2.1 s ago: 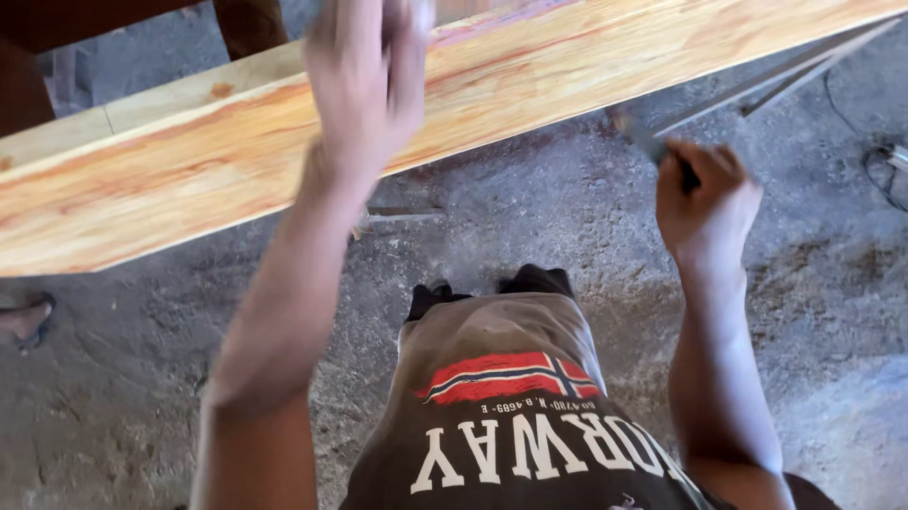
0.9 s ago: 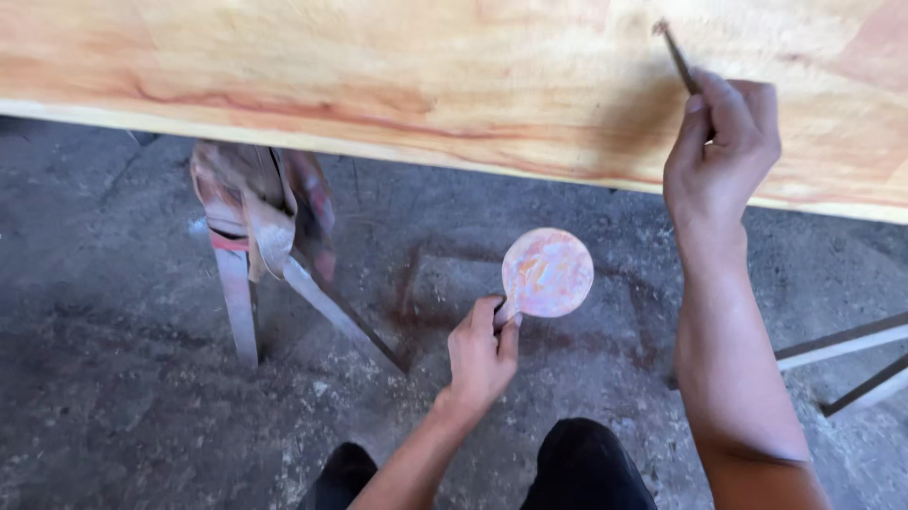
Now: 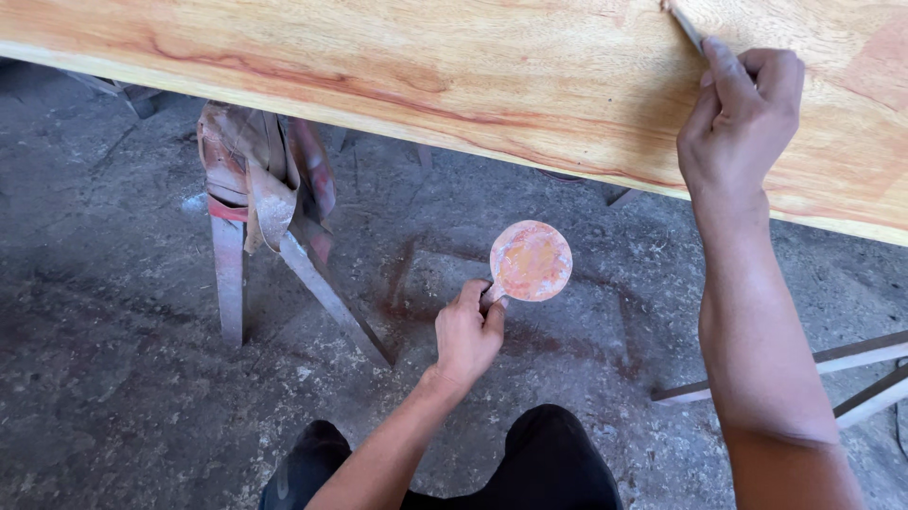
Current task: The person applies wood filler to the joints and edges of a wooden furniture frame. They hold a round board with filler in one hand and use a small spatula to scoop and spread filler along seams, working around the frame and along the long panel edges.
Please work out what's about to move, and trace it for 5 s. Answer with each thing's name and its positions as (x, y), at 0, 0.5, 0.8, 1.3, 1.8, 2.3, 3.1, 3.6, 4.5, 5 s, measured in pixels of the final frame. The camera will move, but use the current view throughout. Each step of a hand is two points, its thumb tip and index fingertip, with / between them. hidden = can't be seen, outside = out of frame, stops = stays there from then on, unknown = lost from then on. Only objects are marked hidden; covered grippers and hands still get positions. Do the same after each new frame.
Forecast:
round filler board with handle: (531, 262) (522, 252) (520, 251) (528, 252) (524, 249) (528, 252) (528, 253) (535, 257) (522, 246) (523, 247)
small metal spatula: (698, 42) (714, 45) (689, 37) (692, 38) (680, 29) (638, 51) (689, 27) (676, 62) (655, 119) (683, 111)
left hand: (499, 301)/(487, 290) (492, 291)/(482, 281) (493, 288)/(482, 279) (505, 283)/(493, 275) (500, 279)/(488, 271) (505, 281)/(492, 273) (505, 282)/(493, 274) (512, 285)/(499, 278) (497, 281)/(485, 277) (499, 283)/(486, 276)
right hand: (722, 86)/(703, 52) (736, 71)/(706, 35) (720, 75)/(700, 37) (719, 71)/(695, 42) (708, 63)/(692, 33) (672, 79)/(652, 50) (722, 39)/(696, 61) (741, 50)/(723, 41) (675, 150)/(653, 121) (692, 124)/(661, 103)

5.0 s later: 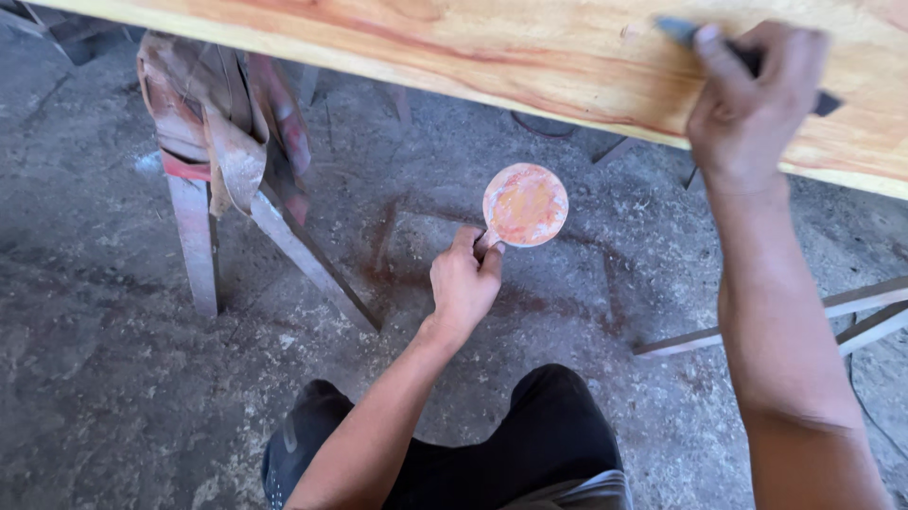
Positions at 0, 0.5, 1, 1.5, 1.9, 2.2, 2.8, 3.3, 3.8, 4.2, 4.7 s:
small metal spatula: (717, 48) (658, 73) (623, 75) (624, 115) (631, 114) (631, 118) (639, 111) (618, 128) (617, 133) (637, 120) (614, 134)
right hand: (723, 64)/(694, 38) (701, 89)/(667, 65) (671, 103)/(649, 77) (657, 133)/(642, 115) (662, 143)/(644, 113) (658, 149)/(626, 110) (661, 134)/(635, 118) (641, 155)/(626, 133) (650, 161)/(628, 135) (660, 145)/(635, 119) (647, 154)/(627, 134)

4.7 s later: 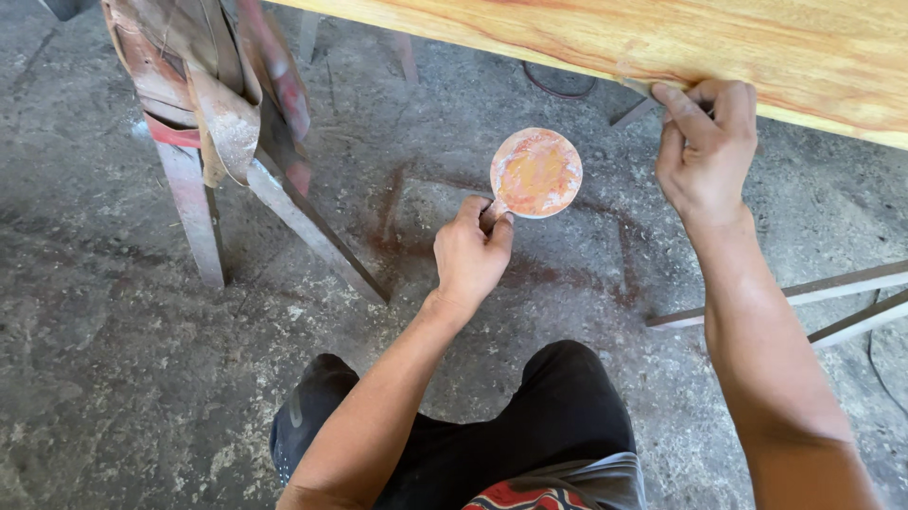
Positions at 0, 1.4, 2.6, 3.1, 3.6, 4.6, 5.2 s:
round filler board with handle: (536, 173) (549, 210) outside outside outside outside outside
small metal spatula: (645, 89) (646, 274) outside outside (860, 127) outside outside
left hand: (504, 217)/(491, 210) (513, 250)/(505, 232) outside outside outside outside outside
right hand: (682, 112)/(661, 89) (657, 287)/(659, 275) (868, 32)/outside (824, 54)/outside (848, 166)/(887, 125) outside outside

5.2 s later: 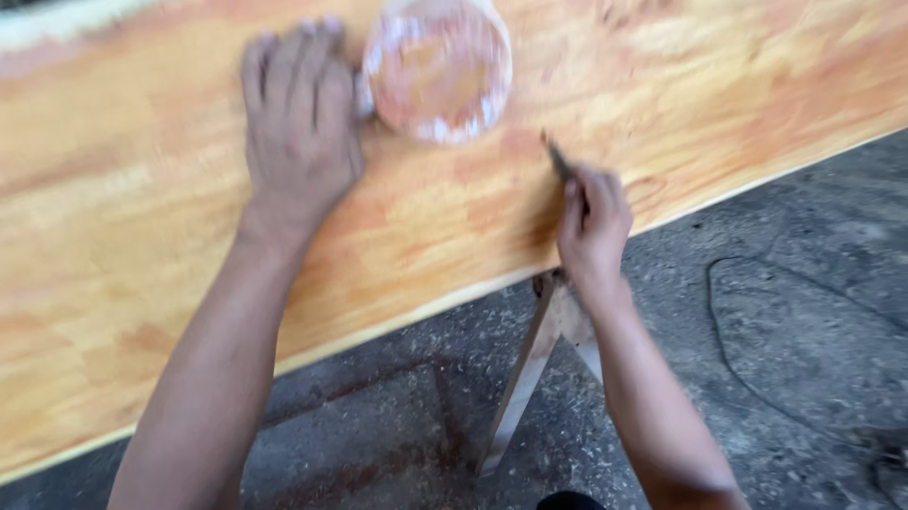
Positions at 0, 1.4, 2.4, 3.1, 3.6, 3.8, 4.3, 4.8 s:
round filler board with handle: (437, 68) outside outside outside outside outside hidden hidden
small metal spatula: (562, 166) (634, 141) (623, 76) (636, 108) (627, 127) (626, 116) stops
left hand: (342, 92)/(337, 71) outside outside outside outside outside outside outside
right hand: (576, 185)/(574, 171) (638, 154)/(633, 149) (619, 105)/(637, 59) (626, 131)/(628, 107) (627, 138)/(623, 125) (630, 131)/(638, 114) (630, 142)/(636, 118) (628, 128)/(628, 112)

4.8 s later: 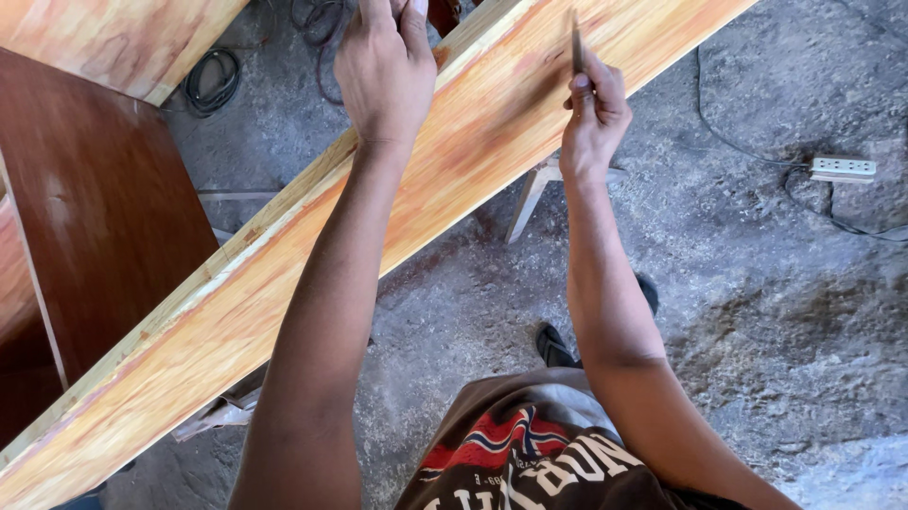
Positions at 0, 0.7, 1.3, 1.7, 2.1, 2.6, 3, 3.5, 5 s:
small metal spatula: (577, 50) (564, 43) (568, 46) outside outside outside outside hidden (580, 113)
left hand: (415, 1)/(397, 5) outside/(399, 5) outside outside/(402, 2) outside outside outside outside outside/(410, 7)
right hand: (575, 72)/(576, 49) (567, 70)/(578, 42) (570, 76)/(567, 52) outside (658, 31)/outside outside outside outside (580, 116)/(588, 96)

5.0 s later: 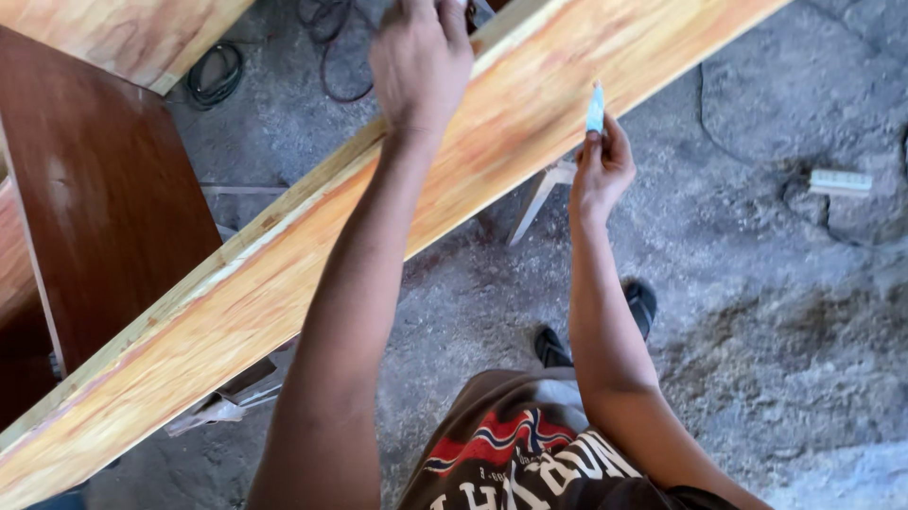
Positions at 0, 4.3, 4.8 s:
left hand: outside (434, 2)/(418, 29) (434, 4)/(416, 32)

